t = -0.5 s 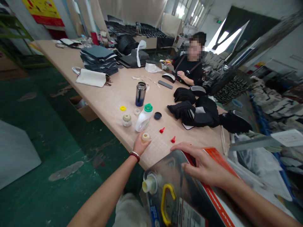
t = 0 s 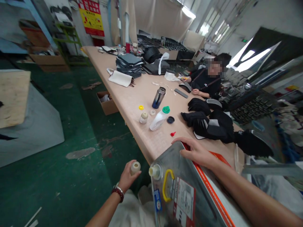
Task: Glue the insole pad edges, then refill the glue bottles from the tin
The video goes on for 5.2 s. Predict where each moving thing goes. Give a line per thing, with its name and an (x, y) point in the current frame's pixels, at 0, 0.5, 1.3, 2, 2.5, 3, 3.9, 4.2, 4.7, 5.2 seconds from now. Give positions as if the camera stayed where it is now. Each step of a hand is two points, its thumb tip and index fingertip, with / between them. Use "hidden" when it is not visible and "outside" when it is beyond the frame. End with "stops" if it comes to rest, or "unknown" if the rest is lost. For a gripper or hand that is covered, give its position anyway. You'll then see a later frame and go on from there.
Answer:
small translucent glue bottle: (135, 168) (131, 180) (131, 174) (125, 176) (125, 179) (126, 182) (127, 183) (127, 182) stops
large metal glue tin with yellow handle: (189, 189) (181, 193) (181, 173) (174, 175) (168, 174) (169, 176) stops
left hand: (140, 170)/(136, 161) (141, 180)/(138, 169) (139, 177)/(134, 168) (139, 179)/(135, 167) (140, 181)/(136, 168) stops
right hand: (183, 152)/(173, 143) (169, 151)/(161, 144) (169, 141)/(162, 138) (160, 145)/(154, 143) (153, 145)/(149, 144) (155, 146)/(150, 144) stops

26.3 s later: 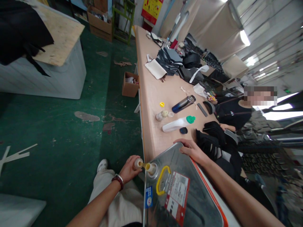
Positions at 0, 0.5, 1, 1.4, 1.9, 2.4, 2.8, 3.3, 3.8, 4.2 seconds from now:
left hand: (141, 170)/(140, 158) (141, 169)/(141, 158) (141, 169)/(141, 158) (141, 169)/(142, 158) (144, 169)/(144, 158) stops
right hand: (181, 150)/(173, 143) (181, 150)/(174, 143) (181, 149)/(174, 143) (182, 150)/(175, 143) (186, 152)/(179, 144) (186, 151)/(179, 145) (188, 151)/(181, 145) (189, 150)/(181, 143) (186, 149)/(179, 143) (185, 149)/(178, 143)

